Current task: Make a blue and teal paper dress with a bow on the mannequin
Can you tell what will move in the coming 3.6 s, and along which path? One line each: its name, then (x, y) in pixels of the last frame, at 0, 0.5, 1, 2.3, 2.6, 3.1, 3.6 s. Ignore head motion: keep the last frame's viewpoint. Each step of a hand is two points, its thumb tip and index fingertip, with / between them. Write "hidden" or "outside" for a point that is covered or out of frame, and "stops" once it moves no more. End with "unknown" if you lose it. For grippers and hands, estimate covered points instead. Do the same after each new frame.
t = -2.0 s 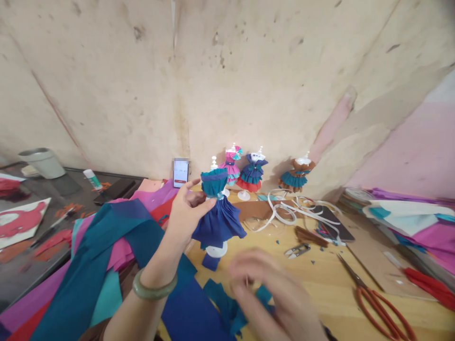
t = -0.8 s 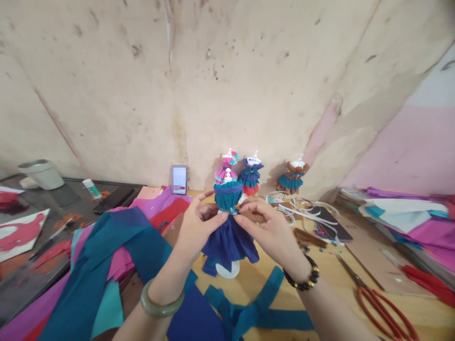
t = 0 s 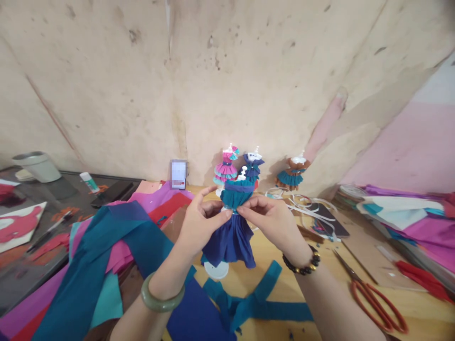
small mannequin in teal bodice and blue skirt: (230, 225) (231, 228) (232, 228) (240, 199) (255, 202) (256, 212) (254, 217)
left hand: (234, 211)/(219, 188) (235, 211)/(220, 190) (228, 211)/(220, 189) (247, 221)/(205, 179) (226, 209)/(202, 176) (249, 237)/(241, 197) unknown
right hand: (237, 207)/(243, 214) (239, 211)/(248, 210) (247, 211)/(250, 207) (283, 177)/(278, 179) (294, 167)/(290, 169) (276, 172)/(273, 174) (260, 188)/(258, 186)

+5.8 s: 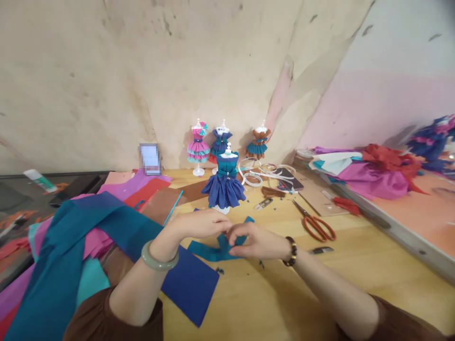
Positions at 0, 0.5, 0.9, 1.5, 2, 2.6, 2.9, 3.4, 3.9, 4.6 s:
teal paper strip: (233, 241) (263, 235) (284, 215) (273, 209) (258, 221) (261, 217) (260, 216) (255, 213) stops
left hand: (233, 226)/(228, 239) (244, 236)/(242, 230) (254, 230)/(250, 225) (251, 223)/(241, 224) (241, 218)/(238, 219) (223, 181)/(219, 183) (220, 180)/(219, 182) (218, 178)/(216, 183) (222, 178)/(217, 172) (219, 178)/(221, 174)
right hand: (227, 255)/(229, 253) (257, 220)/(243, 215) (258, 208)/(244, 199) (256, 208)/(243, 197) (239, 215)/(231, 209) (236, 187)/(236, 185) (229, 181)/(231, 186) (232, 179)/(234, 187) (232, 178)/(232, 185) (233, 178)/(231, 184)

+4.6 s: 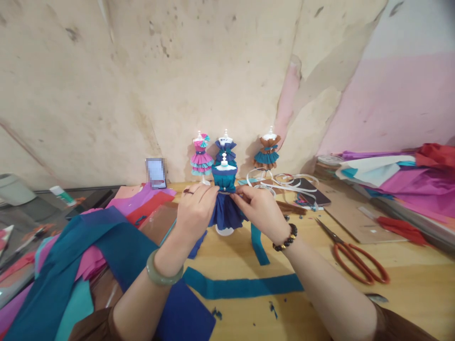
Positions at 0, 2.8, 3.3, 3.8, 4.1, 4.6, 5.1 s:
small mannequin in teal bodice and blue skirt: (225, 198) hidden hidden (220, 260) (241, 242) (231, 229) (224, 216)
teal paper strip: (257, 242) (277, 256) (261, 254) (281, 244) (280, 237) (280, 232) (275, 239)
right hand: (233, 195)/(233, 201) (264, 201)/(254, 202) (225, 205)/(218, 202) (255, 187)/(252, 201) (257, 174)/(257, 193) (267, 164)/(255, 169) (238, 208)/(233, 205)

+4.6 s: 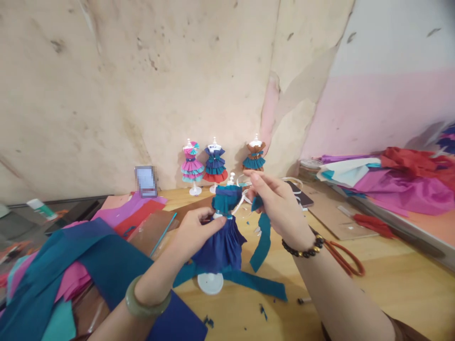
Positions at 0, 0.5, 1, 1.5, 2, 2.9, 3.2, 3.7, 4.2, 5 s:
small mannequin in teal bodice and blue skirt: (220, 235) (213, 223) (214, 225) (208, 216) (206, 214) (216, 222) stops
teal paper strip: (264, 235) (261, 243) (269, 248) (260, 270) (256, 270) (260, 247) (264, 238) (262, 239) (246, 240) (248, 245)
left hand: (228, 218)/(223, 223) (216, 207)/(218, 209) (219, 209)/(218, 212) (213, 203)/(207, 208) (207, 198)/(206, 199) (218, 213)/(220, 208) (221, 214)/(221, 203) (216, 207)/(218, 206) (217, 209)/(220, 208) (219, 210)/(223, 206)
right hand: (250, 172)/(240, 177) (226, 215)/(222, 212) (223, 215)/(225, 219) (211, 230)/(223, 242) (212, 231)/(218, 245) (220, 214)/(231, 218) (225, 211)/(235, 217) (225, 218)/(226, 209) (223, 211)/(231, 211) (226, 209)/(229, 210)

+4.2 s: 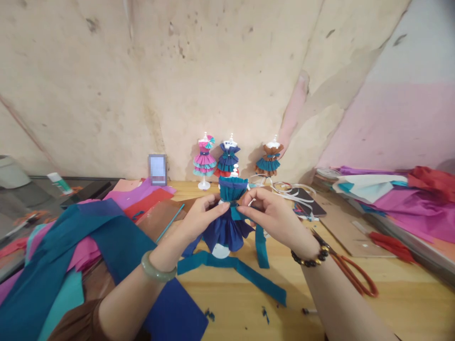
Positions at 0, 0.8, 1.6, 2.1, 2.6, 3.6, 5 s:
teal paper strip: (260, 239) (261, 244) (259, 245) (268, 247) (268, 248) (264, 244) (267, 248)
right hand: (238, 207)/(245, 208) (241, 205)/(243, 207) (239, 205)/(241, 207) (238, 207)/(240, 210) (237, 209)/(234, 213) (240, 209)/(237, 213) (240, 208)/(241, 211)

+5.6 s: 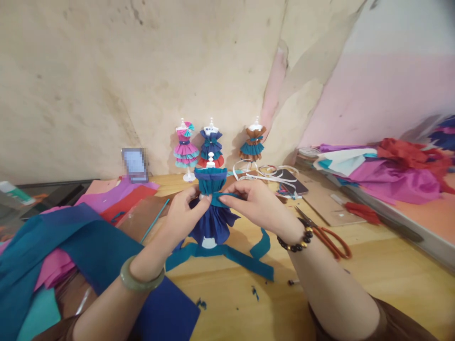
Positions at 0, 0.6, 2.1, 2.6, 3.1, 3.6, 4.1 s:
teal paper strip: (262, 237) (263, 238) (272, 233) (267, 227) (258, 228) (256, 228) (251, 219)
left hand: (211, 194)/(212, 196) (215, 198)/(217, 190) (217, 202)/(215, 198) (218, 204)/(217, 194) (219, 206)/(218, 194) (220, 202)/(218, 190) (214, 197)/(214, 195)

